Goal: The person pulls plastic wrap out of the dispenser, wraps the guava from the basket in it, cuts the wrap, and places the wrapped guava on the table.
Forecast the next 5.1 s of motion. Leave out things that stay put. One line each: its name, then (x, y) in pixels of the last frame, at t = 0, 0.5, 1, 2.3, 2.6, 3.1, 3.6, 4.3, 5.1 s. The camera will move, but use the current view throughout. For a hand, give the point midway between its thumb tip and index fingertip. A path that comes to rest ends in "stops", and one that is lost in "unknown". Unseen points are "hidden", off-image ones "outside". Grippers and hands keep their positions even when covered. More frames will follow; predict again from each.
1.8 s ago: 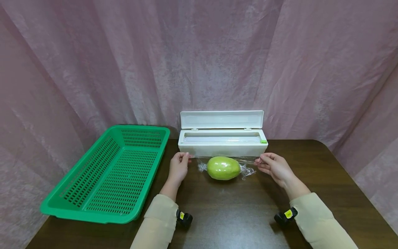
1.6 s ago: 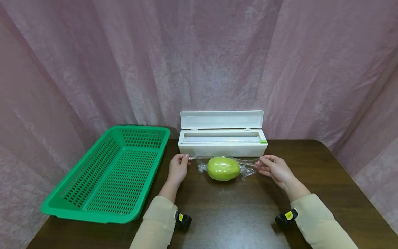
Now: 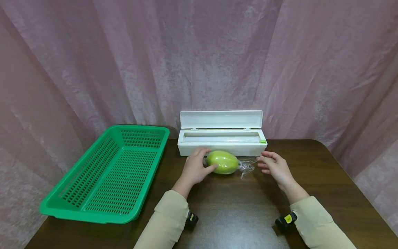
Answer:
left hand: (212, 157) (226, 161) stops
right hand: (259, 154) (254, 156) (248, 158) (237, 163) (236, 164) (238, 160) (234, 167) (234, 164) (233, 161)

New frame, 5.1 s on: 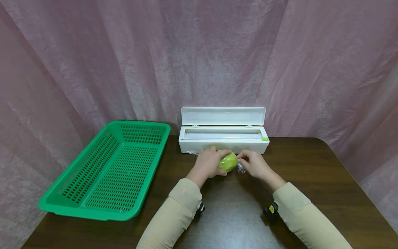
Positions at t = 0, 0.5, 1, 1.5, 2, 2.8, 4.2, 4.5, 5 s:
right hand: (235, 159) (237, 162) (236, 162) (239, 161) (244, 161) (236, 153) (236, 154) (234, 158) (235, 161)

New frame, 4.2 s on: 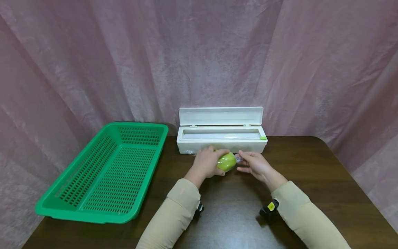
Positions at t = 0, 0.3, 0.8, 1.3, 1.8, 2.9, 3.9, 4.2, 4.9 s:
left hand: (225, 162) (226, 162) (226, 163) (226, 163) (226, 162) (223, 156) (205, 160) stops
right hand: (234, 154) (233, 158) (234, 161) (235, 160) (234, 161) (220, 161) stops

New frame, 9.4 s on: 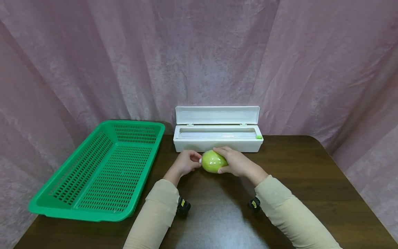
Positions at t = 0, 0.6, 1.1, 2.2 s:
green guava in clear plastic wrap: (214, 161) (214, 162) (215, 161) (222, 170)
left hand: (200, 161) (201, 161) (203, 154) (214, 163)
right hand: (214, 159) (214, 160) (214, 159) (226, 165)

